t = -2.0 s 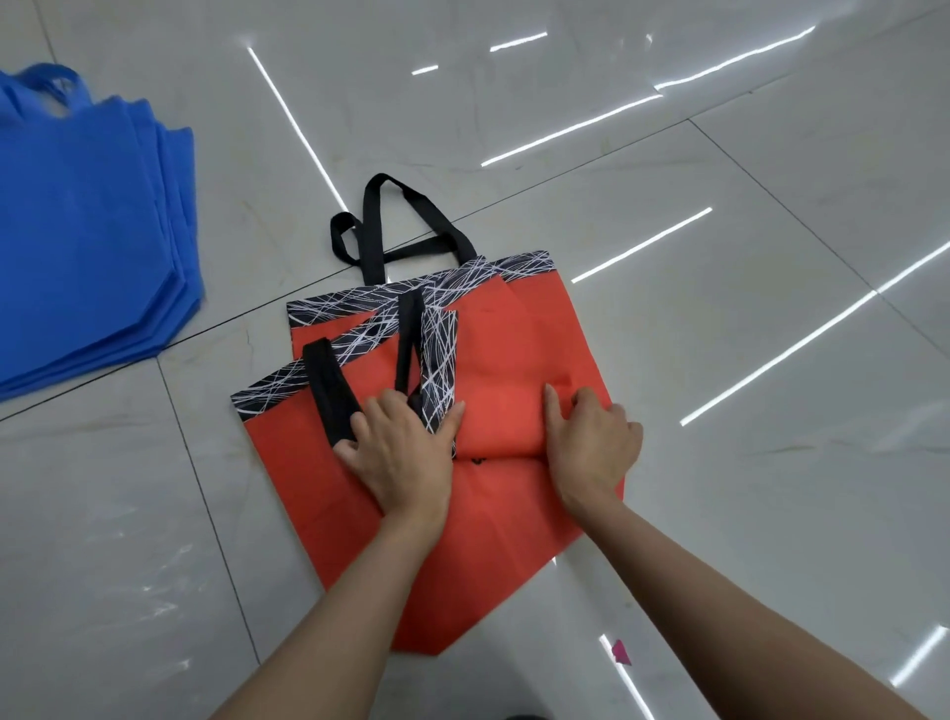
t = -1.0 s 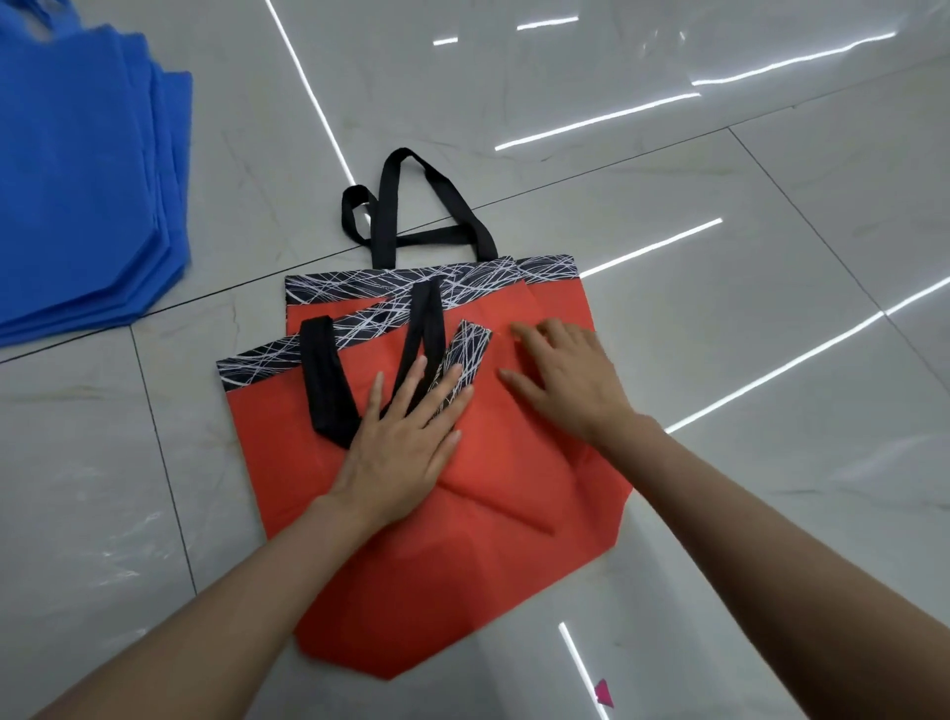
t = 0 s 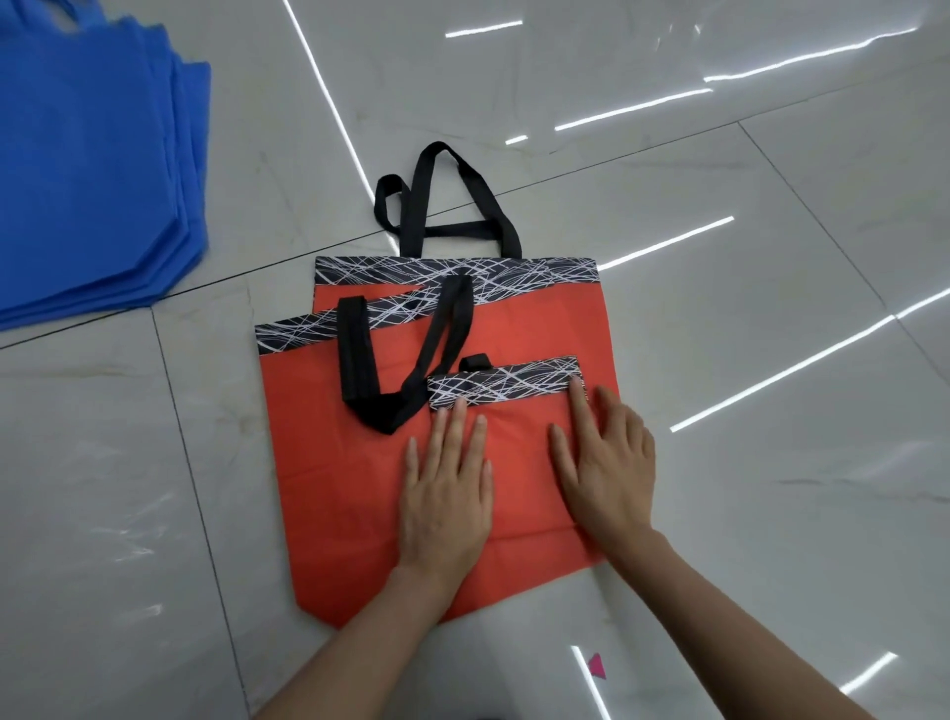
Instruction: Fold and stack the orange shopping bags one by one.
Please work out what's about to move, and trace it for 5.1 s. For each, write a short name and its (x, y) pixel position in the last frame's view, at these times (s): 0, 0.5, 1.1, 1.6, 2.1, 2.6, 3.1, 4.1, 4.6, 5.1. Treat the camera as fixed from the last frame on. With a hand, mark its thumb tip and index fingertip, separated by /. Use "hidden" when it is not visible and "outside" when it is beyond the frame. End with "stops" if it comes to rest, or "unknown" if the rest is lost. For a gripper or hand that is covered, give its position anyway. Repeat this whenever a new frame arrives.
orange shopping bag: (509, 448) (524, 439) outside outside outside outside stops
orange shopping bag: (393, 468) (393, 468) (393, 468) (393, 468) (393, 468) (393, 468) (421, 470) (395, 529) (390, 531) (385, 525)
left hand: (482, 463)/(475, 419) (507, 489)/(503, 428) outside outside outside outside (270, 563)/(266, 515) (336, 523)/(259, 421) (314, 530)/(264, 422) (307, 527)/(273, 456)
right hand: (557, 424)/(577, 381) (579, 426)/(591, 391) outside outside outside outside (388, 562)/(380, 524) (394, 434)/(376, 417) (361, 288)/(358, 232) (352, 471)/(342, 435)

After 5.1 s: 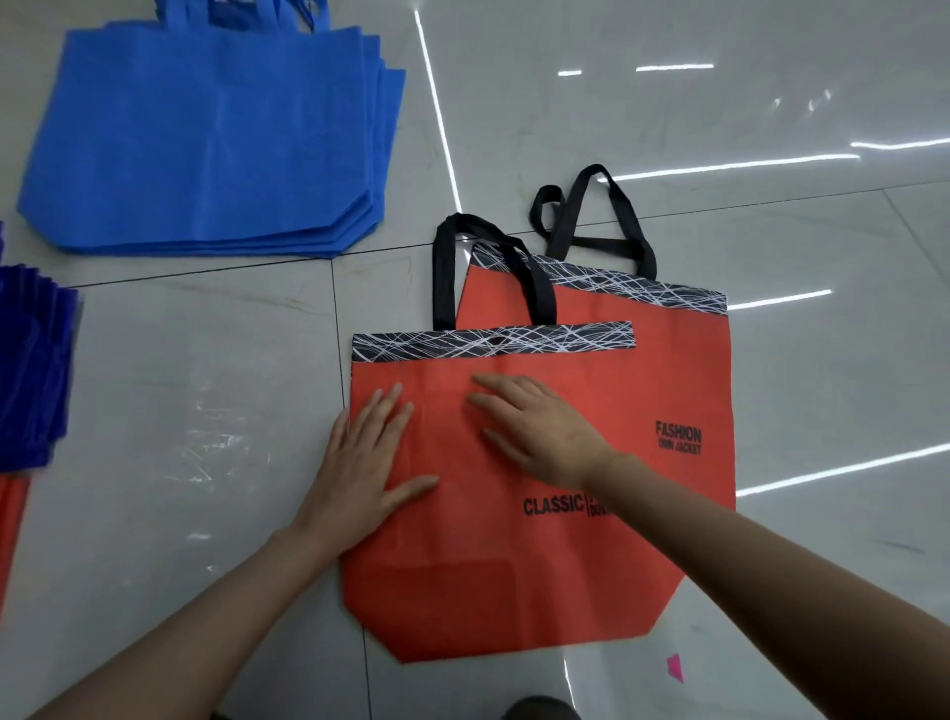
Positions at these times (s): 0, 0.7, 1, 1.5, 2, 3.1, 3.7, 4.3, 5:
orange shopping bag: (505, 482) (518, 453) (511, 437) (512, 383) (515, 391) (520, 423) (529, 421) (512, 448) (492, 430)
left hand: (440, 467)/(408, 404) (370, 553)/(399, 509) (341, 489)/(372, 472) (388, 401)/(376, 414) (401, 401)/(407, 359) (449, 380)/(441, 348) (448, 378)/(443, 351) (418, 370)/(401, 396) (464, 373)/(459, 386)
right hand: (485, 429)/(473, 398) (515, 590)/(516, 553) (621, 581)/(595, 501) (644, 400)/(663, 438) (578, 400)/(603, 359) (574, 347)/(598, 344) (534, 296)/(528, 240) (570, 487)/(558, 434) (551, 499)/(550, 422)

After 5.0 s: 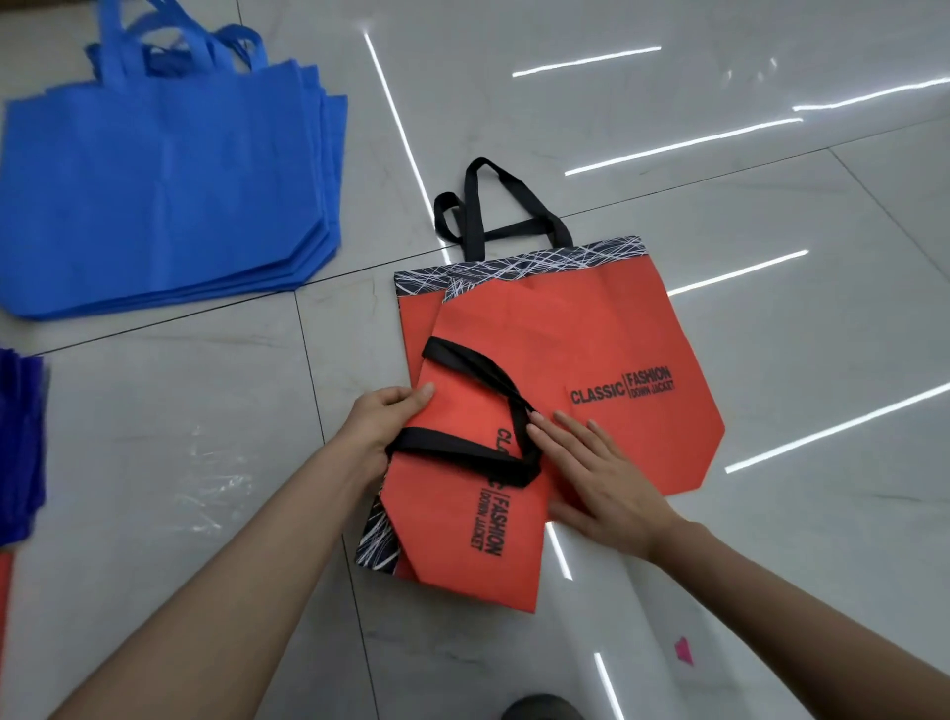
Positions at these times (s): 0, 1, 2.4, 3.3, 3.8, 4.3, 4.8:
orange shopping bag: (475, 438) (501, 348) (475, 386) outside outside outside outside
left hand: (438, 386)/(435, 400) (455, 354)/(414, 353) (445, 384)/(390, 353) outside outside outside (193, 614)/(208, 570)
right hand: (541, 500)/(528, 423) (547, 365)/(574, 368) (516, 333)/(546, 344) outside outside outside (311, 556)/(305, 523)

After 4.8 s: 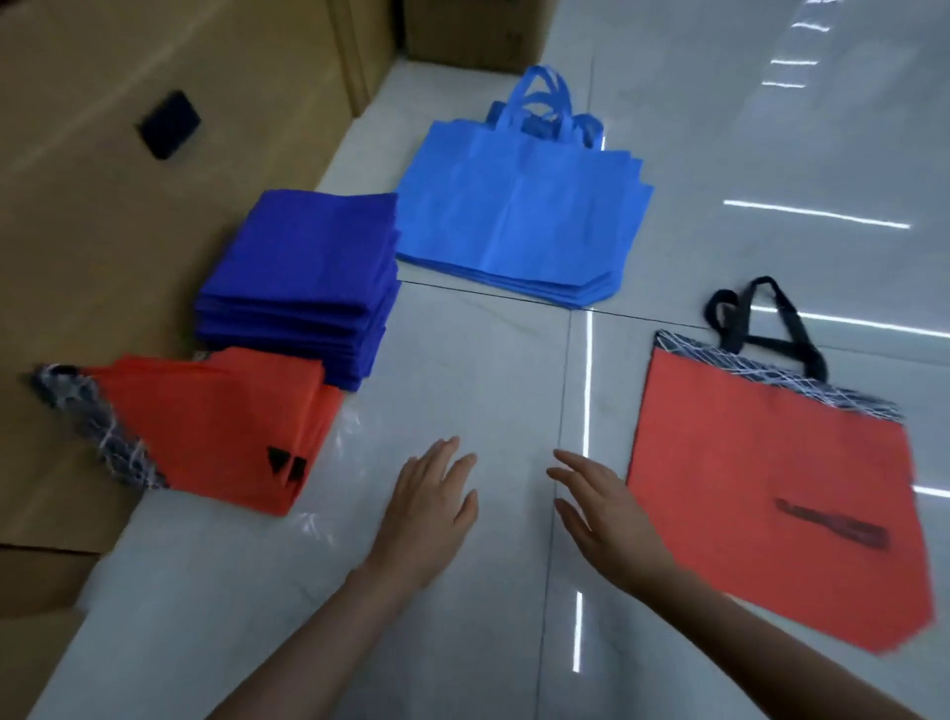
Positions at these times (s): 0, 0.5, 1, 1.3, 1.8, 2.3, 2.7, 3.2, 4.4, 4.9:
orange shopping bag: (772, 482) (725, 505) (669, 542) (686, 545) (650, 517) (622, 505) (631, 506) (605, 515) (621, 495) (608, 516)
left hand: (471, 493)/(470, 472) (552, 602)/(568, 517) (579, 657)/(564, 540) (518, 582)/(554, 540) (529, 463)/(516, 466) (516, 495)/(485, 459) (531, 488)/(528, 459) (531, 495)/(527, 456) (535, 479)/(521, 448) (510, 475)/(507, 481)
right hand: (558, 500)/(548, 476) (630, 572)/(622, 522) (626, 645)/(631, 631) (643, 622)/(656, 623) (800, 540)/(797, 563) (757, 513)/(766, 534) (575, 468)/(581, 431) (633, 478)/(639, 445) (649, 545)/(624, 510) (619, 573)/(631, 505)

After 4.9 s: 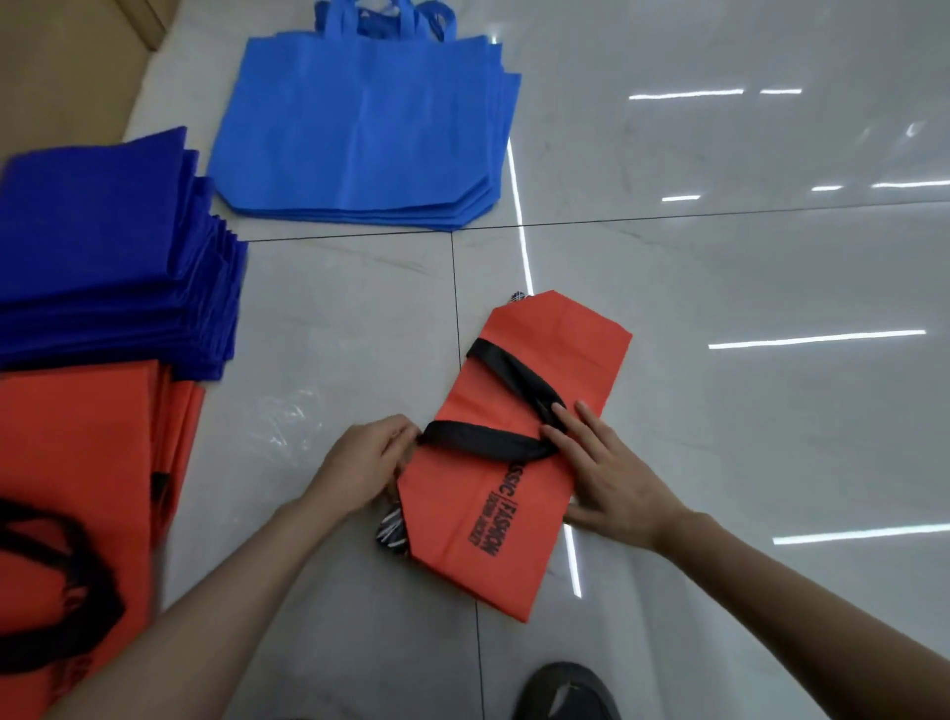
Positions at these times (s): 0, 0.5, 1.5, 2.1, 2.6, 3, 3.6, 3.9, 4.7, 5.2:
orange shopping bag: (71, 542) (71, 542) (71, 542) (71, 542) (71, 542) (71, 542) (71, 542) (71, 542) (109, 549) (60, 535)
orange shopping bag: (508, 445) (542, 388) (563, 369) (474, 439) (468, 438) (470, 436) (466, 434) (421, 428) (100, 518) (172, 496)
left hand: (411, 428)/(413, 435) (471, 403)/(481, 388) (532, 395)/(524, 346) (471, 425)/(449, 396) (465, 427)/(447, 387) (472, 456)/(443, 414) (430, 443)/(423, 424) (393, 453)/(361, 399) outside outside
right hand: (541, 497)/(547, 425) (588, 448)/(570, 430) (565, 409)/(571, 362) (512, 435)/(516, 389) (476, 396)/(474, 355) (489, 440)/(491, 395) (499, 433)/(510, 387) (466, 416)/(466, 372) (160, 481)/(102, 442) (224, 471)/(182, 436)

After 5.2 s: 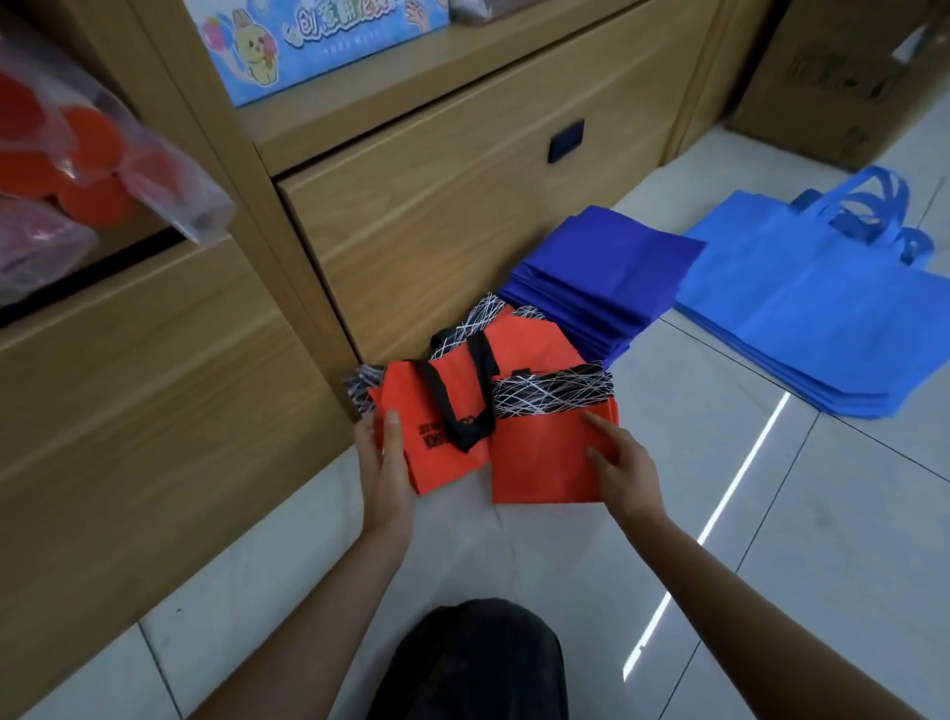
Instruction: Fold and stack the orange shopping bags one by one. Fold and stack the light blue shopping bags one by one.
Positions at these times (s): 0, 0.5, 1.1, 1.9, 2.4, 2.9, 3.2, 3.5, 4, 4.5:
orange shopping bag: (460, 401) (509, 370) (469, 346) hidden hidden hidden hidden hidden hidden hidden
orange shopping bag: (552, 436) (584, 434) (527, 386) (489, 352) (495, 347) (502, 343) (495, 343) (498, 342) (492, 348) (492, 348)
stack of folded dark blue bags: (606, 275) (606, 275) (606, 275) (606, 275) (606, 275) (606, 275) (588, 270) (578, 263) stops
left hand: (394, 410)/(389, 402) (522, 403)/(516, 369) (475, 375)/(464, 347) (479, 443)/(518, 385) (472, 434)/(527, 360) (533, 406)/(528, 358) (545, 379)/(523, 356) (549, 368)/(518, 348) (619, 375)/(605, 371) (722, 445)/(721, 415)
right hand: (590, 448)/(584, 410) (621, 428)/(604, 390) (571, 365)/(571, 324) (553, 387)/(534, 356) (532, 408)/(533, 377) (678, 332)/(688, 344) (617, 293)/(645, 299) (613, 288)/(637, 299) (724, 408)/(716, 396) (818, 421)/(832, 377)

